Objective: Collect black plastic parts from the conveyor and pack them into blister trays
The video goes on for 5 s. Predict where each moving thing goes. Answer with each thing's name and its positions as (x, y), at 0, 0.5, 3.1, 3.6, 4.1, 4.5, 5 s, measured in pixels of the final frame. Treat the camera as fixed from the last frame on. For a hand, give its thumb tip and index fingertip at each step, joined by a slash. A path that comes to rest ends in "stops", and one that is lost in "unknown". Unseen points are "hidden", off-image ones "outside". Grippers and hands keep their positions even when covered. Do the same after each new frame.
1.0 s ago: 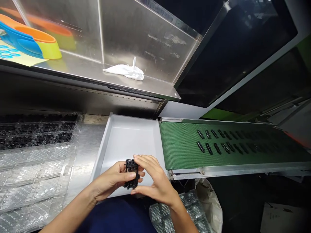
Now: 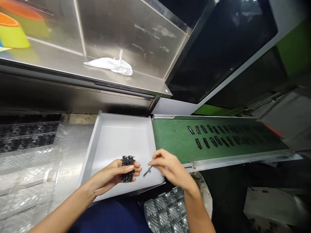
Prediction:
stack of black plastic parts: (128, 169) (121, 172) hidden (111, 177) (129, 172) (131, 166) (126, 167)
black plastic part: (148, 170) (125, 168) hidden hidden hidden hidden hidden
black plastic part: (191, 129) (191, 129) hidden (127, 178) (138, 171) hidden hidden
black plastic part: (198, 143) (198, 143) (198, 143) (198, 143) (198, 143) (192, 139) (137, 172)
left hand: (134, 168)/(138, 167) (126, 169)/(129, 167) unknown
right hand: (157, 160)/(150, 162) (123, 180)/(122, 158) unknown

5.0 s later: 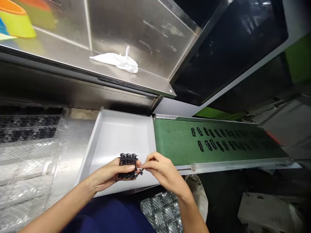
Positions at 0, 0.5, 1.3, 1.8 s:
stack of black plastic parts: (128, 166) (94, 176) outside outside
black plastic part: (139, 171) (83, 177) hidden hidden
left hand: (135, 167)/(138, 163) (100, 174)/(108, 167) outside outside
right hand: (149, 165)/(140, 165) (96, 200)/(103, 152) outside outside

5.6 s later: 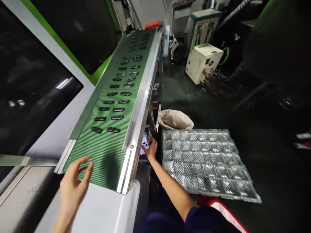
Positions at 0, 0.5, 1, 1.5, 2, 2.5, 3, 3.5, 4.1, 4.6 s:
stack of black plastic parts: (97, 130) (99, 147) (102, 165) (82, 231) outside outside outside outside outside outside
black plastic part: (113, 130) (113, 130) (113, 130) (113, 130) (110, 136) (82, 201) outside hidden hidden hidden
black plastic part: (100, 119) (100, 119) (100, 119) (100, 119) (100, 119) (100, 119) (100, 119) (100, 119) (102, 125) outside
right hand: (144, 145)/(152, 139) (165, 150)/(168, 147) (148, 153)/(147, 148) (99, 216)/(105, 210) (101, 145)/(104, 142) (63, 224)/(66, 225) outside outside (56, 147)/(61, 145) outside

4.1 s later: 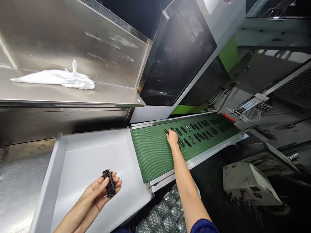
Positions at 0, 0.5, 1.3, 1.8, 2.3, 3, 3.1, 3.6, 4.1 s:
stack of black plastic parts: (109, 184) (98, 199) (107, 204) (115, 193) (109, 222) (108, 219) (109, 217) (106, 205) (113, 188)
black plastic part: (167, 132) (113, 184) hidden hidden hidden hidden hidden hidden hidden
black plastic part: (181, 143) (181, 143) (181, 143) (176, 142) (125, 203) (122, 201) (124, 201) hidden hidden
black plastic part: (175, 151) (175, 151) (175, 151) (175, 151) (175, 151) (175, 151) (175, 151) (175, 151) (175, 143)
left hand: (112, 177)/(115, 172) (104, 196)/(110, 189) (107, 200)/(115, 191) (120, 188)/(124, 184) (117, 211)/(117, 214) (110, 215)/(117, 204) (112, 212)/(118, 203) (113, 201)/(120, 193) (116, 182)/(121, 179)
right hand: (164, 125)/(163, 125) (103, 209)/(102, 199) outside/(110, 182) (172, 138)/(172, 138) (124, 209)/(112, 223) outside/(116, 186) outside/(118, 182) outside/(112, 178) (174, 139)/(173, 140)

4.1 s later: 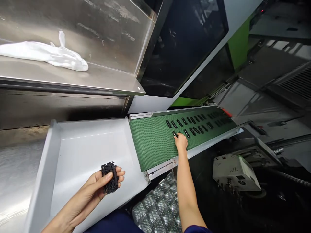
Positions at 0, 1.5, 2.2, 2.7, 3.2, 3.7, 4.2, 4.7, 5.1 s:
stack of black plastic parts: (110, 177) (100, 202) (106, 178) (83, 190) (70, 225) (83, 211) (101, 180) (85, 190) (83, 220)
black plastic part: (169, 124) (169, 124) (163, 124) (99, 178) (91, 219) (93, 205) hidden hidden hidden
black plastic part: (174, 124) (174, 124) (174, 124) (174, 124) (174, 124) (174, 124) (166, 127) (86, 192) outside
left hand: (114, 172)/(119, 169) (106, 196)/(113, 189) (112, 171)/(117, 169) (93, 183)/(102, 175) (78, 219)/(92, 202) (89, 205)/(101, 190) (112, 177)/(115, 169) (99, 185)/(104, 177) (94, 215)/(102, 197)
right hand: (173, 131)/(172, 132) outside/(111, 164) (160, 122)/(158, 117) (105, 185)/(100, 175) outside/(95, 194) outside/(96, 184) (166, 120)/(165, 122) (108, 179)/(103, 173) outside/(89, 197)

